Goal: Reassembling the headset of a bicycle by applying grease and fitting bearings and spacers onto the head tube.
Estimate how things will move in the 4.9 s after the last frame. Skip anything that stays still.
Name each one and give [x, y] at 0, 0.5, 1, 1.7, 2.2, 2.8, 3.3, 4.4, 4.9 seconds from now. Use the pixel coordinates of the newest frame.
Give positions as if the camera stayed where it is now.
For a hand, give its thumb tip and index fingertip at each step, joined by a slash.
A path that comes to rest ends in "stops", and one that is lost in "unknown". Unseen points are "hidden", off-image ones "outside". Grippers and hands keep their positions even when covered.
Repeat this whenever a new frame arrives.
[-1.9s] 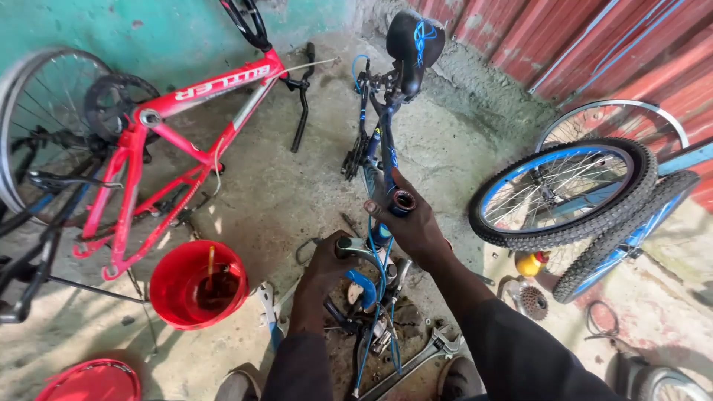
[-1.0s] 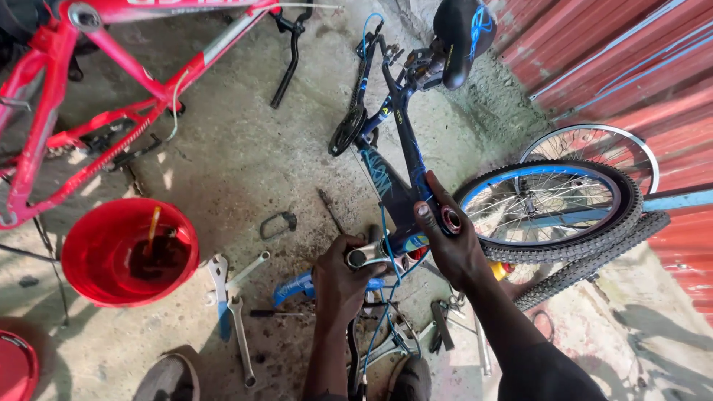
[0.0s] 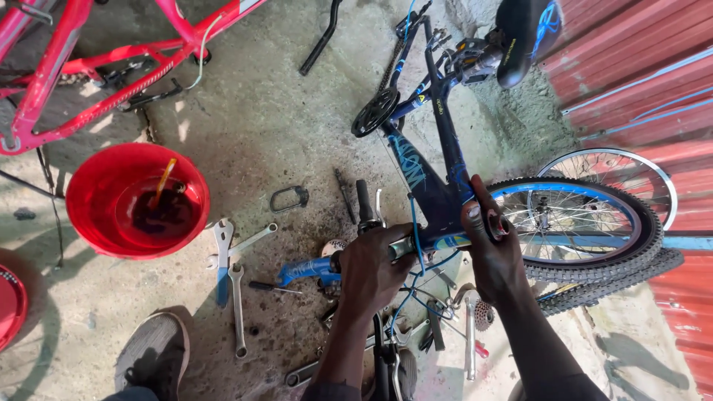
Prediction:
dark blue bicycle frame with saddle: [441, 131] [449, 139] [444, 132] [438, 127] [432, 126] [423, 120] [426, 118] [439, 132] [442, 155]
blue suspension fork: [329, 267] [337, 266] [329, 263] [320, 263] [370, 252] [335, 274] [352, 277] [367, 281] [382, 277]
left hand: [412, 257]/[413, 232] [422, 256]/[422, 234] [417, 258]/[410, 229] [408, 262]/[406, 231] [389, 266]/[384, 226] [426, 234]/[415, 173] [405, 224]/[404, 171] [424, 219]/[444, 186] [417, 221]/[440, 190]
right hand: [472, 203]/[478, 176] [457, 212]/[478, 181] [524, 171]/[463, 191] [426, 158]/[439, 157] [409, 150]/[430, 150] [388, 144]/[415, 142] [416, 139]/[425, 140] [435, 255]/[439, 195] [382, 364]/[386, 352]

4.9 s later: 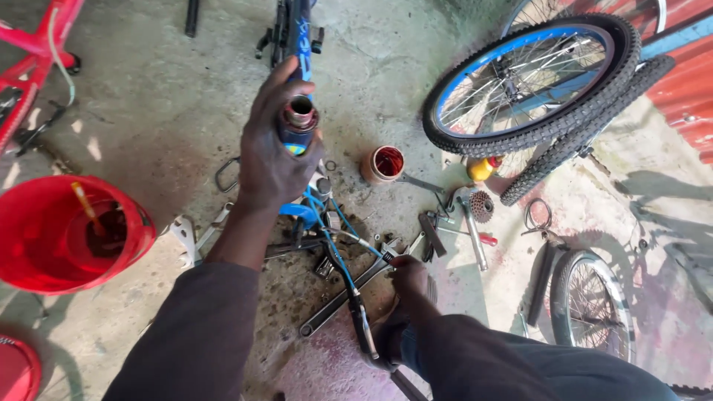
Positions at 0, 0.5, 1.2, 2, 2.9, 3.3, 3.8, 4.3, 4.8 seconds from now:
dark blue bicycle frame with saddle: [299, 47] [309, 47] [309, 42] [293, 6] [303, 0] outside [358, 16] [378, 17] outside
blue suspension fork: [299, 207] [306, 207] [308, 203] [297, 209] [305, 205] [310, 207] [324, 211] [348, 200] [303, 220]
dark headset bearing ring: hidden hidden hidden [390, 171] [370, 172] [369, 171] [361, 112] [375, 125] [348, 121]
dirty brown rag: hidden [369, 233] [407, 210] hidden hidden [426, 218] [426, 218] [405, 215] [421, 186]
left hand: [318, 135]/[311, 90] [321, 138]/[318, 94] [323, 136]/[318, 93] [324, 125]/[319, 81] [328, 122]/[322, 78] [344, 110]/[353, 112] [368, 123]/[353, 121] [371, 141]/[354, 140] [345, 138]/[335, 131]
right hand: [392, 277]/[393, 265] [344, 244]/[351, 225] [367, 231]/[384, 220] [389, 179]/[400, 183] [384, 174]/[379, 161] [388, 165]/[379, 168] [381, 125]/[372, 123] [404, 236]/[405, 242] [472, 145]/[457, 155]

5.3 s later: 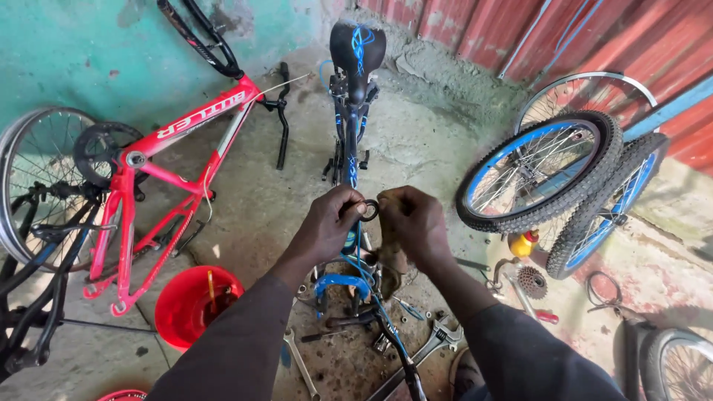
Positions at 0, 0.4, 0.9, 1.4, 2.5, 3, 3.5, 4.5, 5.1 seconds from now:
dark headset bearing ring: [368, 209] [370, 199] [369, 197] [359, 198] [366, 194] [368, 191] [370, 196] [371, 194] [361, 194]
dirty brown rag: [391, 245] [382, 229] [384, 223] [369, 224] [380, 229] [378, 226] [376, 226] [382, 226] [374, 224]
left hand: [363, 206]/[362, 212] [370, 206]/[369, 206] [364, 199]/[368, 208] [362, 201]/[365, 207] [361, 196]/[365, 204] [362, 197]/[372, 201] [366, 197]/[371, 203] [369, 200]/[370, 200] [364, 198]/[364, 201]
right hand: [380, 208]/[381, 205] [375, 204]/[380, 202] [376, 207]/[377, 204] [373, 205]/[367, 199] [367, 199]/[377, 195] [377, 196]/[373, 200] [378, 195]/[374, 190] [382, 195]/[384, 189] [368, 199]/[373, 197]

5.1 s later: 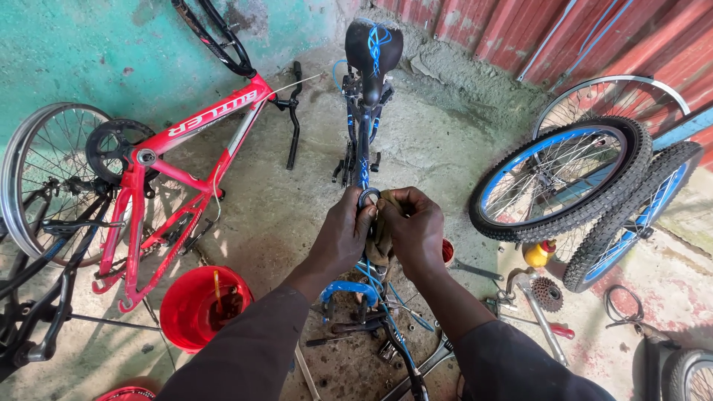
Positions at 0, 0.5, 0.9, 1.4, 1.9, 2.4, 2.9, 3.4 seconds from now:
dirty brown rag: [381, 232] [376, 231] [376, 231] [385, 246] [419, 281] [423, 295] [426, 295] [415, 302]
right hand: [377, 204]/[382, 201] [378, 202]/[376, 197] [378, 202]/[372, 198] [379, 215]/[375, 216] [412, 259]/[415, 264] [415, 268]/[423, 270] [419, 278]/[425, 280] [383, 207]/[379, 199]

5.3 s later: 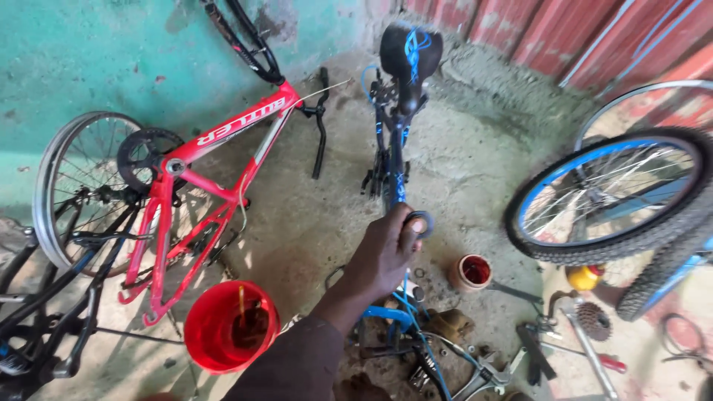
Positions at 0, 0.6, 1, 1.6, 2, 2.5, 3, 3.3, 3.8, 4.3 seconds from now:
dark blue bicycle frame with saddle: [397, 150] [396, 161] [414, 161] [423, 156] stops
blue suspension fork: [388, 312] [383, 323] [401, 317] [408, 315] [408, 316] [412, 316] stops
dark headset bearing ring: [418, 224] [404, 220] [411, 219] [414, 219] [415, 221] [422, 221] [425, 221] stops
left hand: [416, 228]/[416, 232] [404, 218]/[414, 223] [412, 219]/[419, 224] [420, 217]/[426, 228] [420, 219]/[426, 230] [428, 224]/[436, 216] [431, 225]/[441, 208] [432, 225]/[443, 213] stops

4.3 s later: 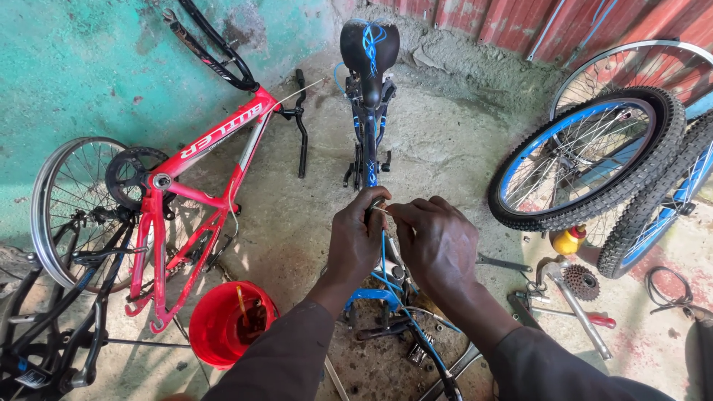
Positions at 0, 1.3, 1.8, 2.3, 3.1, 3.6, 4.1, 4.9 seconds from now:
thin metal pick: [382, 211] [390, 197] stops
left hand: [380, 206]/[392, 197] [394, 210]/[398, 212] [373, 204]/[392, 221] [373, 203]/[393, 221] [374, 205]/[390, 225] [370, 202]/[387, 223] [368, 203]/[387, 226] [375, 209]/[393, 221]
right hand: [405, 214]/[388, 215] [403, 190]/[404, 200] [397, 191]/[399, 206] [396, 195]/[397, 209] [390, 191]/[397, 206] [383, 195]/[392, 208] [386, 191]/[391, 203] [389, 190]/[394, 200]

